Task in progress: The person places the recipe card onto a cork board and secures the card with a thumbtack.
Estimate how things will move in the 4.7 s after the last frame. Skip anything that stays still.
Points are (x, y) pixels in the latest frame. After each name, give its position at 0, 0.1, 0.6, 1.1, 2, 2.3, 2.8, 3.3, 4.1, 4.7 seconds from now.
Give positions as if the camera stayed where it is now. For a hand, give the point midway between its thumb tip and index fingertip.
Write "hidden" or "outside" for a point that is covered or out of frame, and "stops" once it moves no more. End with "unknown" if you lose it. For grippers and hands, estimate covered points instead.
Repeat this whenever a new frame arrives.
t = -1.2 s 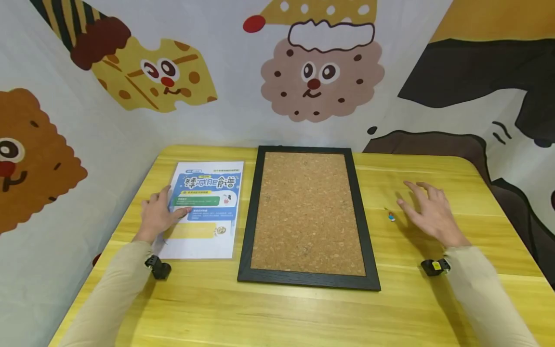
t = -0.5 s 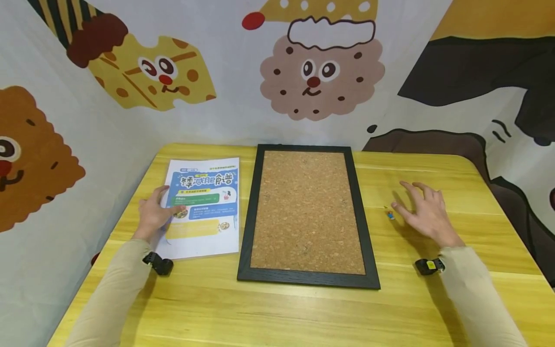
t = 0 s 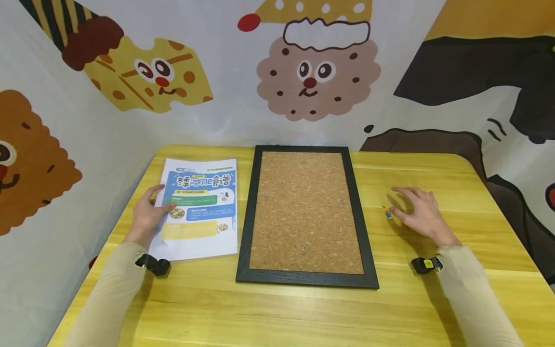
laminated recipe card: (196, 206) (195, 206) (193, 203) (193, 198) (218, 199) (231, 199) (246, 201) (255, 203) (274, 204) (289, 201)
yellow thumbtack: (383, 206) (383, 206) (383, 206) (383, 205) (381, 205) (381, 205) (381, 200) (379, 192) (362, 180) (346, 173)
left hand: (167, 195) (167, 194) (161, 183) (159, 173) (187, 172) (200, 172) (216, 174) (226, 176) (245, 176) (257, 176)
right hand: (395, 199) (394, 200) (392, 207) (387, 206) (385, 205) (385, 204) (385, 198) (382, 192) (364, 181) (348, 175)

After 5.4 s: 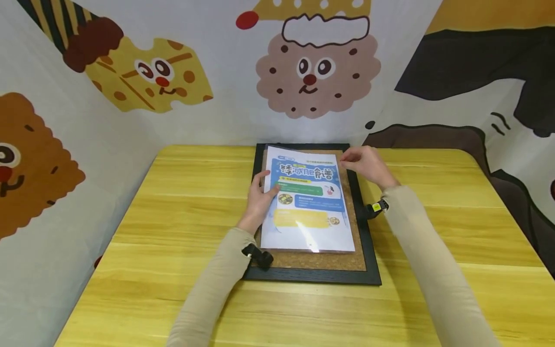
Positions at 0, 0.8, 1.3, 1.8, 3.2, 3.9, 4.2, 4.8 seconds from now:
yellow thumbtack: (341, 161) (331, 164) (326, 165) (321, 164) (301, 156) stops
left hand: (275, 178) (275, 185) (277, 186) (269, 188) stops
right hand: (342, 163) (334, 165) (328, 166) (322, 165) (303, 155) stops

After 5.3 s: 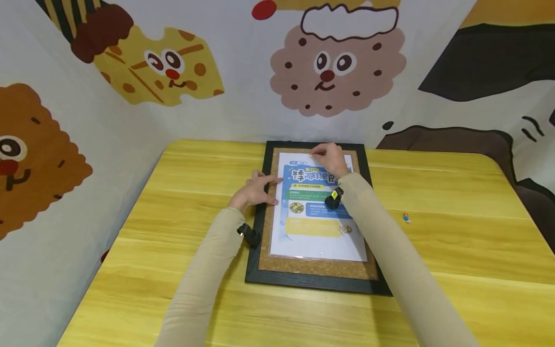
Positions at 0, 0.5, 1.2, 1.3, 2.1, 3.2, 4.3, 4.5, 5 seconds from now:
right hand: (314, 154) (315, 155) (315, 156) (315, 157) (314, 155) (312, 156) (321, 164) (323, 168) (330, 179)

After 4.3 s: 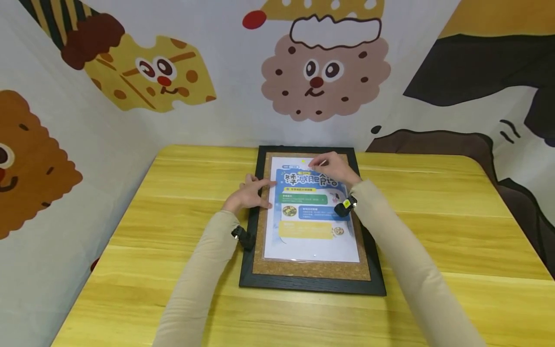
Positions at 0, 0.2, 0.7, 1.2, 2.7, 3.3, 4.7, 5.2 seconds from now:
pink thumbtack: (395, 214) (395, 214) (395, 214) (395, 214) (395, 214) (397, 214) (372, 207) (358, 201)
right hand: (312, 167) (314, 171) (321, 181) (336, 193) (396, 211) (399, 214) (375, 206) (359, 200)

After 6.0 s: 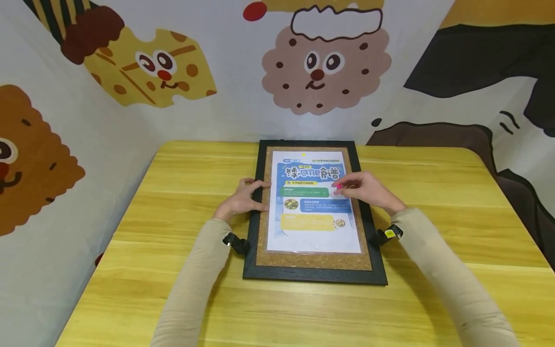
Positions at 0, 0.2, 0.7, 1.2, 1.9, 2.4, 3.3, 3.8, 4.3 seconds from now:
pink thumbtack: (339, 186) (335, 186) (318, 186) (304, 188) (285, 189) (276, 189) stops
right hand: (338, 190) (333, 188) (317, 190) (303, 191) (284, 192) (274, 192) stops

